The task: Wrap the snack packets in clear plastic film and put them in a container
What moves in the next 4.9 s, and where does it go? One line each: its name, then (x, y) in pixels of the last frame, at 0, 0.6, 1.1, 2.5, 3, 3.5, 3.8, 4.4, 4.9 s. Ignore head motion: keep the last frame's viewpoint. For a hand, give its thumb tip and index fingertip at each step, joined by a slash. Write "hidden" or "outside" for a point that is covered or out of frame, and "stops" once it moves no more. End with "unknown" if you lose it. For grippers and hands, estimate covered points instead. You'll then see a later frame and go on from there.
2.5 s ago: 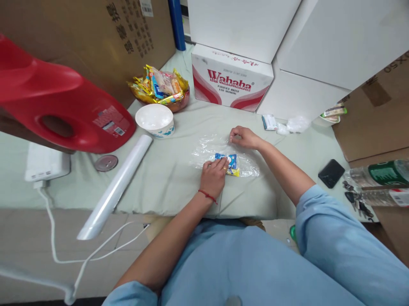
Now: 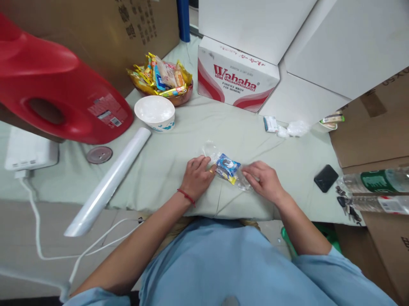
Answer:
blue and yellow snack packet: (228, 167) (223, 163) (231, 172) (226, 165) (230, 159) (253, 122) (259, 124) (264, 125) (264, 125)
clear plastic film sheet: (227, 168) (218, 162) (234, 175) (226, 165) (230, 159) (253, 122) (259, 124) (264, 125) (264, 125)
white paper bowl: (155, 113) (155, 113) (155, 113) (155, 113) (155, 113) (155, 113) (155, 113) (178, 122) (229, 165)
crumpled clear plastic film wad: hidden hidden hidden hidden hidden hidden hidden (184, 119) (231, 165)
left hand: (214, 171)/(217, 168) (214, 160)/(209, 159) (225, 185)/(237, 182) (201, 193)/(207, 186) (200, 192)/(207, 186) (198, 193)/(206, 185) (199, 192)/(206, 185) (182, 138)/(181, 138) (219, 180)/(227, 170)
right hand: (241, 175)/(236, 174) (223, 176)/(214, 171) (246, 180)/(239, 179) (220, 180)/(223, 169) (240, 164)/(236, 163) (261, 118)/(257, 118) (271, 117)/(268, 120) (260, 151)/(255, 149) (230, 165)/(224, 158)

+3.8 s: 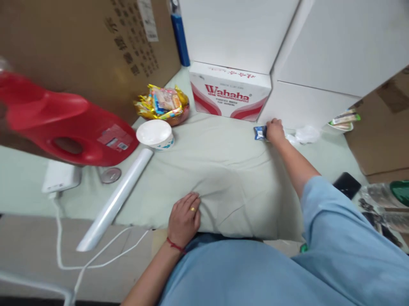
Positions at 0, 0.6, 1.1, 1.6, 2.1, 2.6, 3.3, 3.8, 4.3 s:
white paper bowl: (155, 135) (176, 141) (224, 179) (224, 181) (225, 185) (227, 185) (233, 188) (228, 189) (235, 189)
crumpled clear plastic film wad: hidden (178, 139) (222, 180) (221, 181) (223, 185) (322, 117) (300, 131) stops
crinkled clear plastic film sheet: hidden hidden hidden hidden hidden (229, 187) (229, 187) (232, 194) (295, 130)
left hand: (196, 208)/(203, 200) (180, 154)/(179, 155) (214, 195)/(221, 185) (214, 198)/(223, 189) (213, 197)/(213, 183) (217, 201)/(224, 197) (222, 205)/(231, 201) (218, 205)/(224, 203) (225, 206)/(233, 203)
right hand: (272, 124)/(270, 127) (258, 163)/(254, 160) (227, 179)/(220, 171) (224, 177)/(223, 173) (237, 188)/(226, 184) (315, 122)/(322, 125) (250, 172)/(243, 172) (241, 189)/(237, 190) (305, 118)/(303, 123)

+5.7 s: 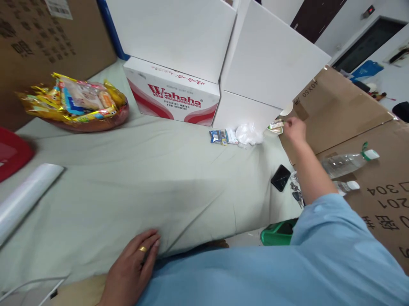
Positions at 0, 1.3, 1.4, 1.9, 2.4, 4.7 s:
pink translucent plastic dish: (86, 115) (128, 139) (147, 149) (169, 123) (172, 122) (147, 207)
bunch of assorted snack packets: (77, 99) (123, 130) (146, 144) (171, 126) (178, 135) (178, 135)
left hand: (158, 244)/(162, 237) (148, 157)/(145, 160) (166, 169)/(164, 172) (127, 110)/(149, 128) (133, 124)/(149, 129) (149, 159)/(144, 161)
right hand: (287, 124)/(285, 124) (258, 205)/(255, 199) (259, 205)/(256, 199) (260, 206)/(256, 200) (260, 206)/(256, 200) (204, 176)/(197, 178)

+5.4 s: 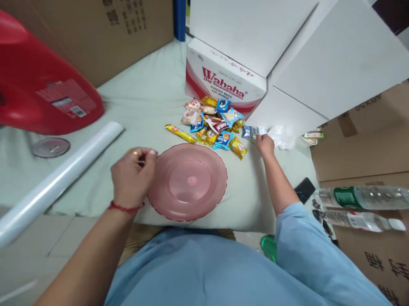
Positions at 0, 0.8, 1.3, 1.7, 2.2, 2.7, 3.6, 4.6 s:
blue and yellow snack packet: (251, 133) (246, 133) (245, 145) (191, 176) (142, 143) stops
clear plastic film sheet: (251, 133) (246, 133) (245, 145) (191, 176) (142, 143) stops
pink translucent plastic dish: (187, 181) (191, 184) (191, 184) (189, 185) (188, 187) (188, 186) (118, 148) (118, 148)
white and light blue wrapped packet: (263, 132) (263, 132) (263, 132) (263, 132) (261, 133) (257, 139) (179, 198) (130, 165)
left hand: (153, 152)/(156, 153) (154, 190)/(157, 189) (155, 192)/(159, 192) (155, 192)/(157, 191) (153, 193)/(157, 192) (153, 192)/(156, 191) (162, 218)/(166, 207) unknown
right hand: (259, 134)/(259, 139) (244, 131)/(250, 131) (247, 144)/(254, 139) (193, 171)/(189, 170) (265, 134)/(261, 134) (254, 137)/(259, 136) (183, 195)/(181, 194) (281, 134)/(282, 134)

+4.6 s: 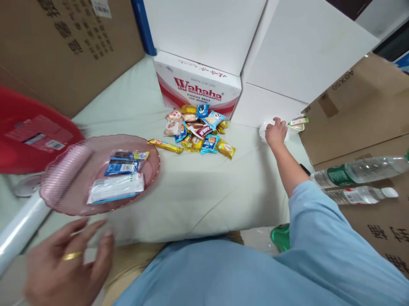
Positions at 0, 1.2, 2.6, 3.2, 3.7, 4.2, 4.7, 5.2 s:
crinkled clear plastic film sheet: (268, 130) (215, 171) (213, 172) (206, 179) (210, 181) (207, 182) (203, 184) (215, 193)
right hand: (267, 128)/(267, 127) (225, 163)/(225, 166) (228, 167)/(222, 167) (215, 178)/(210, 174) (222, 167)/(220, 167) (224, 165)/(222, 167) (220, 172)/(219, 172) (228, 165)/(215, 170)

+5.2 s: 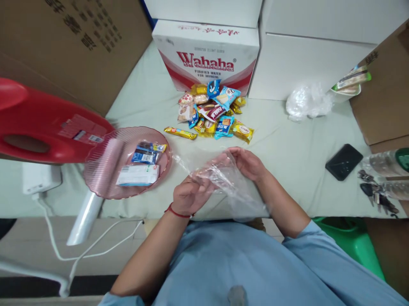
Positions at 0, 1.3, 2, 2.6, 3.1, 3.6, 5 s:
crinkled clear plastic film sheet: (227, 181) (221, 181) (217, 186) (194, 190) (205, 188) stops
yellow cake snack packet: (242, 132) (242, 132) (242, 132) (242, 132) (243, 132) (238, 152) (215, 187)
left hand: (213, 178)/(208, 189) (204, 182)/(202, 173) (198, 211)/(206, 206) (188, 210)/(193, 202) (198, 192)/(202, 179) (196, 197)/(203, 174) (173, 203)/(184, 195)
right hand: (240, 149)/(228, 155) (257, 165)/(257, 169) (200, 169)/(194, 161) (222, 176)/(216, 172) (247, 143)/(249, 131) (243, 152)/(236, 143) (221, 193)/(213, 180)

